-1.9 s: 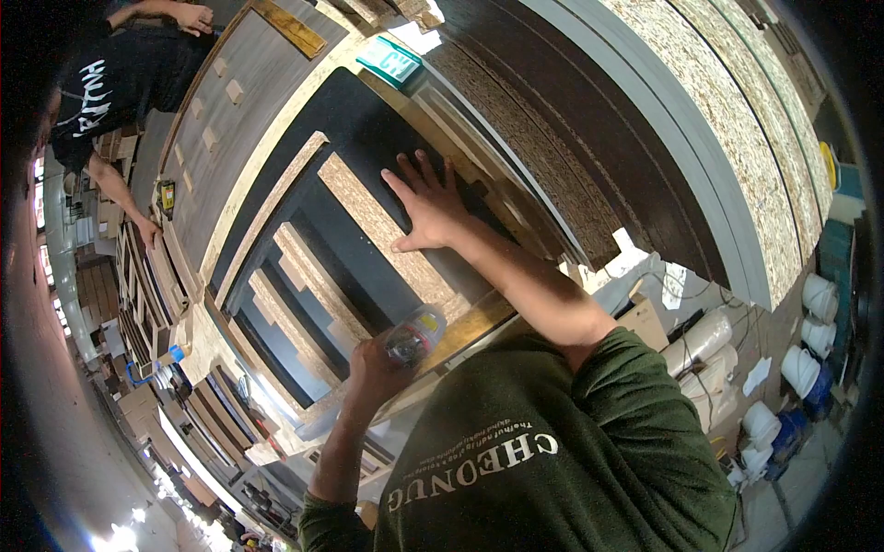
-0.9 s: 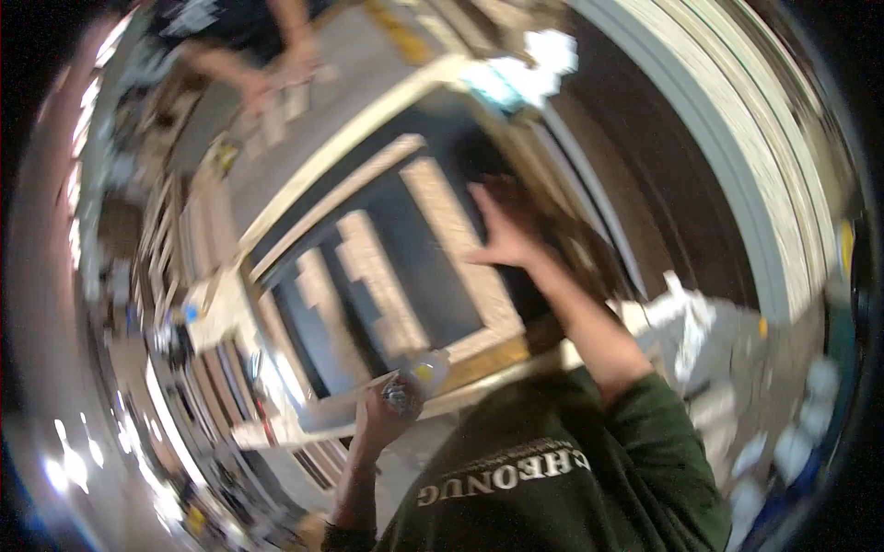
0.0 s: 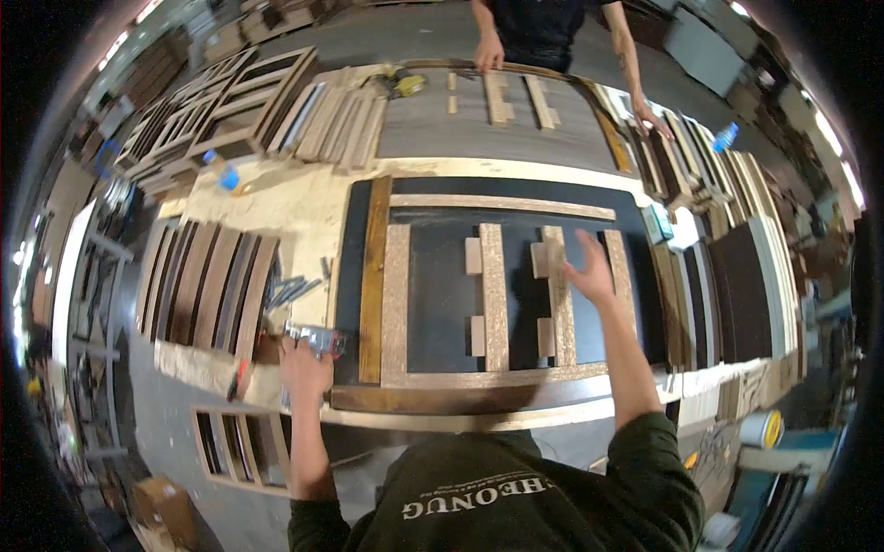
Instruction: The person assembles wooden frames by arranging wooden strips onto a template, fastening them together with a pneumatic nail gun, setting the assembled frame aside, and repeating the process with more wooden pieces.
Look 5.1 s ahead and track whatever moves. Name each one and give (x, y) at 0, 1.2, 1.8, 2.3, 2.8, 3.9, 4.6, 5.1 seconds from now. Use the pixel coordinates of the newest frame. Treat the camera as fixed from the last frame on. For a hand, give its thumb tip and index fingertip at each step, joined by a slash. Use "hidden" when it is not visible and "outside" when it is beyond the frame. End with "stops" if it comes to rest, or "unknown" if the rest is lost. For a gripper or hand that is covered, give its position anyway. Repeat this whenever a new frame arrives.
grey and red pneumatic nail gun: (315, 342) (297, 337) (299, 343) (262, 327) (360, 207) (369, 220) stops
long particleboard strip: (506, 203) (504, 227) stops
left hand: (320, 355)/(304, 342) (406, 260)/(380, 232) (319, 373)/(288, 358) (272, 350)/(265, 344) (351, 231)/(352, 222) (357, 237)/(355, 232) (359, 237)/(358, 232) (365, 234)/(365, 227)
right hand: (563, 266)/(580, 233) (412, 238)/(413, 224) (412, 247)/(415, 221) (408, 252)/(415, 218) (403, 255)/(415, 221) stops

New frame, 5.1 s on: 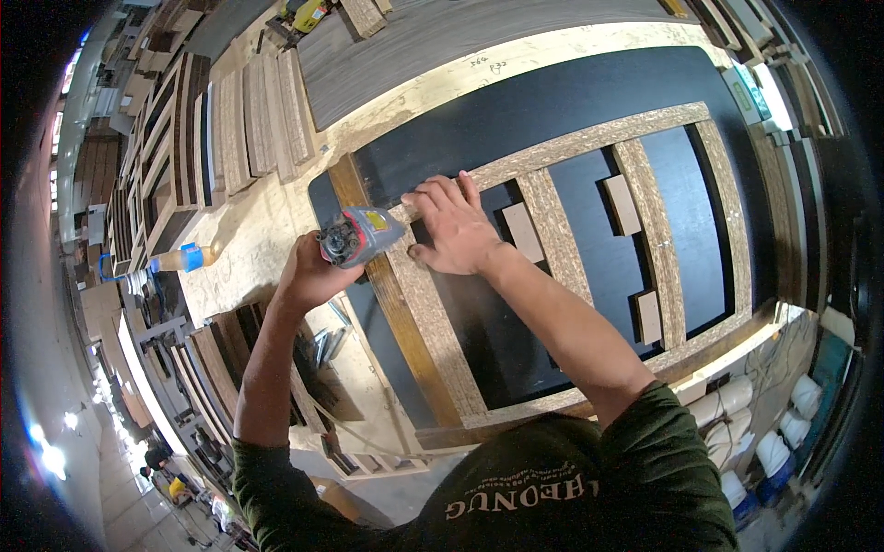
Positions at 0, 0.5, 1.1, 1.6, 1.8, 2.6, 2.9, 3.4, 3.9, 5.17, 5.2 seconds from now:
grey and red pneumatic nail gun: (358, 237) (371, 440) (432, 479) (474, 458) (459, 400) (477, 179) (462, 191) (487, 180) (503, 167) (625, 179) (624, 167)
long particleboard strip: (555, 149) (559, 152) (559, 152) (589, 143) (571, 143) (572, 143) (572, 145) (575, 143) (579, 140) (603, 139) (606, 139)
left hand: (360, 261)/(355, 248) (375, 446)/(356, 420) (448, 481)/(427, 462) (484, 462)/(455, 453) (468, 415)/(431, 397) (467, 214)/(449, 196) (454, 227)/(427, 205) (477, 215)/(457, 197) (492, 204)/(476, 186) (598, 216)/(586, 194) (598, 201)/(586, 180)
right hand: (417, 247)/(414, 194) (437, 246)/(435, 182) (558, 230)/(573, 179) (618, 176)/(619, 128) (563, 171)/(551, 125) (556, 180)/(542, 147) (556, 178)/(541, 147) (549, 181)/(538, 150) (552, 177)/(536, 138) (630, 156)/(631, 112) (632, 157)/(633, 113)

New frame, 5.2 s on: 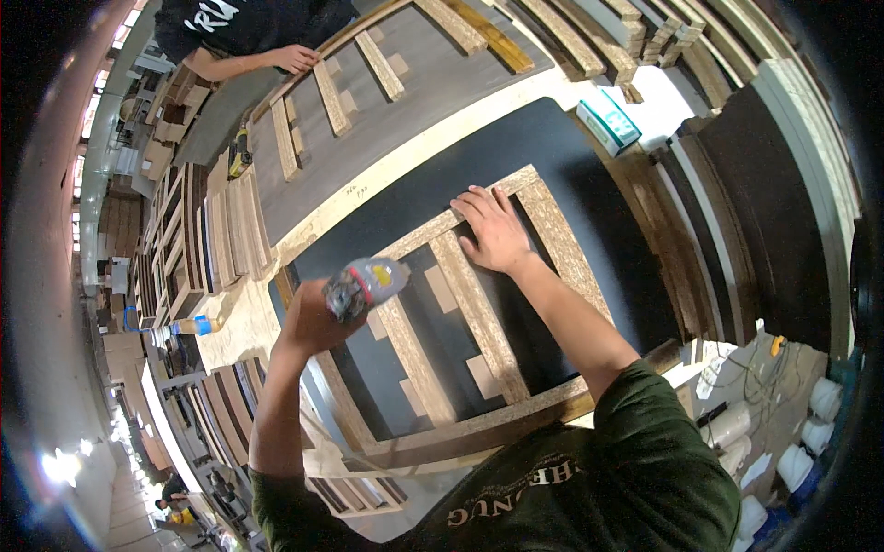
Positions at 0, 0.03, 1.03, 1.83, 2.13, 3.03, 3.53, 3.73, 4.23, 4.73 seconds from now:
grey and red pneumatic nail gun: (365, 286) (369, 276) (396, 241) (400, 235) (408, 233) (386, 364) (391, 384) (393, 384) (387, 383) (440, 197)
long particleboard strip: (412, 240) (413, 240) (430, 233) (434, 230) (436, 228) (416, 239) stops
left hand: (364, 309)/(353, 297) (368, 299)/(357, 287) (387, 266)/(381, 257) (396, 259)/(391, 247) (401, 257)/(396, 243) (394, 377)/(383, 367) (401, 398)/(391, 385) (403, 396)/(389, 383) (397, 400)/(387, 382) (444, 234)/(429, 219)
right hand: (465, 239)/(457, 201) (466, 239)/(458, 202) (469, 241)/(460, 205) (468, 241)/(459, 206) (466, 241)/(459, 206) (505, 211)/(516, 172) (539, 200)/(539, 187) (540, 199)/(539, 187) (536, 196)/(531, 160) (538, 202)/(530, 172)

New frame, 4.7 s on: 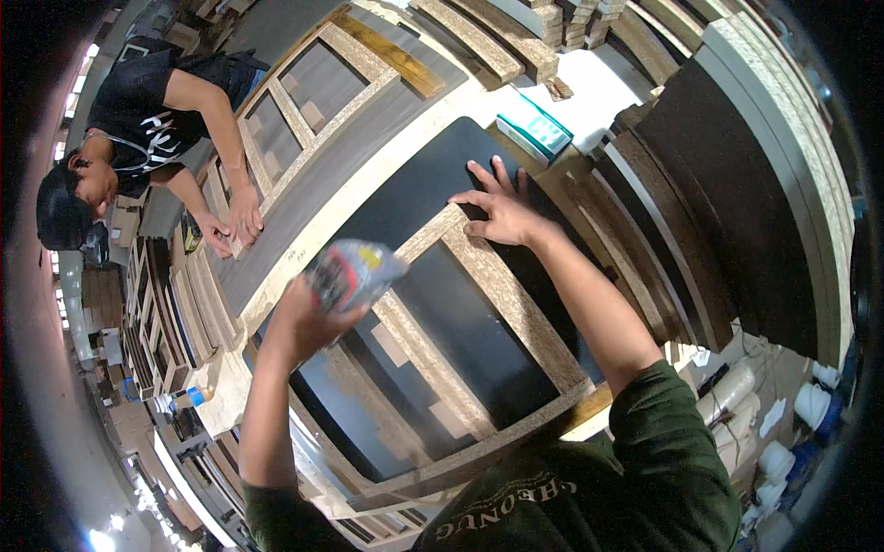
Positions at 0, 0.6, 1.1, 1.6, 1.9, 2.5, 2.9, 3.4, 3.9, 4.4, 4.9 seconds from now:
grey and red pneumatic nail gun: (351, 276) (400, 230) (403, 231) (412, 220) (385, 252) (338, 492) (314, 485) stops
ladder-shaped wooden frame: (403, 370) (403, 370) (403, 370) (403, 370) (403, 370) (403, 370) (408, 365) (388, 365) (289, 390) (313, 327) (397, 376)
long particleboard strip: (359, 299) (359, 299) (359, 299) (359, 299) (359, 299) (359, 299) (359, 299) (333, 300) (186, 302) (291, 321) (454, 444)
left hand: (368, 306)/(352, 291) (402, 259)/(393, 247) (407, 260)/(397, 248) (418, 246)/(407, 234) (394, 286)/(383, 275) (352, 497)/(345, 493) (318, 461)/(303, 460) (325, 407)/(300, 411) (232, 443)/(205, 446) (236, 405)/(217, 411) (343, 444)/(325, 431)
right hand: (471, 233)/(458, 202) (465, 236)/(453, 205) (464, 235)/(451, 204) (466, 235)/(452, 204) (464, 238)/(449, 206) (508, 220)/(503, 182) (535, 275)/(550, 232) (524, 253)/(539, 236) (525, 189)/(571, 134) (495, 213)/(534, 179) (549, 330)/(555, 284)

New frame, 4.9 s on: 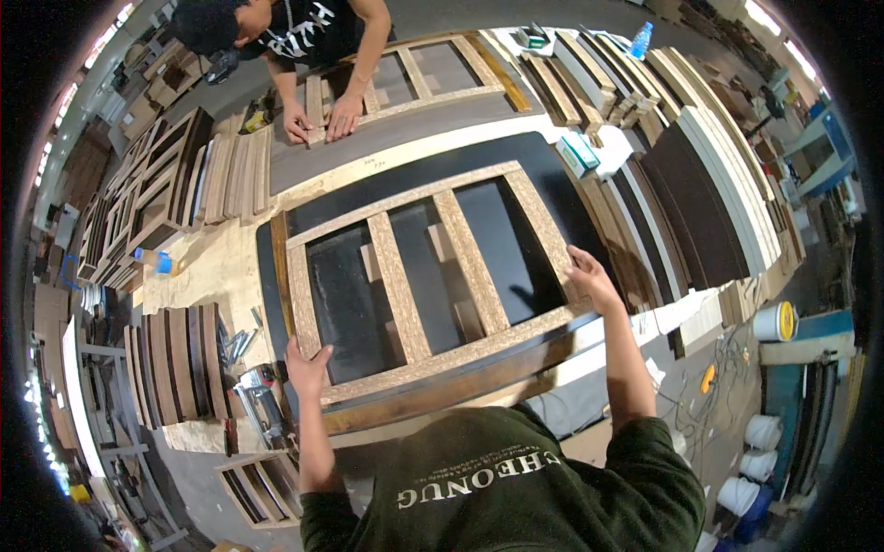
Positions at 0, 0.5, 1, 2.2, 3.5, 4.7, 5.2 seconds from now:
grey and red pneumatic nail gun: (260, 396) (260, 396) (260, 396) (260, 396) (260, 396) (263, 417) (308, 418)
left hand: (325, 346)/(306, 333) (331, 354)/(304, 344) (330, 358)/(302, 346) (277, 392)/(270, 379) (192, 470)/(184, 467) (271, 436)/(268, 424) (305, 437)/(294, 402)
right hand: (565, 268)/(568, 249) (552, 284)/(570, 255) (550, 287)/(570, 262) (517, 311)/(531, 287) (376, 377)/(370, 363) (366, 403)/(339, 364) (366, 404)/(338, 369)

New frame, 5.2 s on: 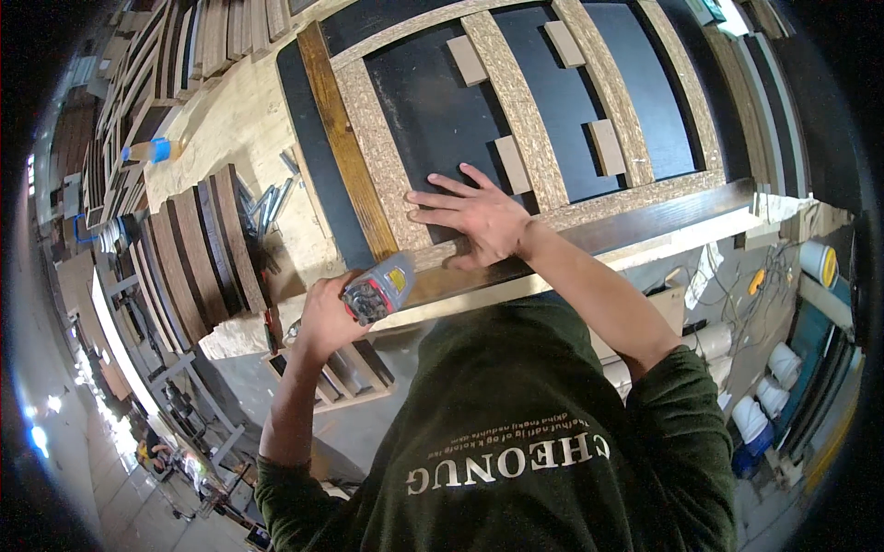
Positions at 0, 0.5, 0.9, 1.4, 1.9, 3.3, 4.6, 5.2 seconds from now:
grey and red pneumatic nail gun: (377, 291) (377, 284) (389, 279) (395, 283) (396, 295) (569, 228) (602, 219) (643, 218)
left hand: (376, 318)/(355, 271) (371, 309)/(357, 272) (383, 306)/(373, 273) (385, 306)/(371, 271) (388, 314)/(368, 282) (505, 283)/(476, 240) (528, 270)/(501, 232) (551, 269)/(535, 232)

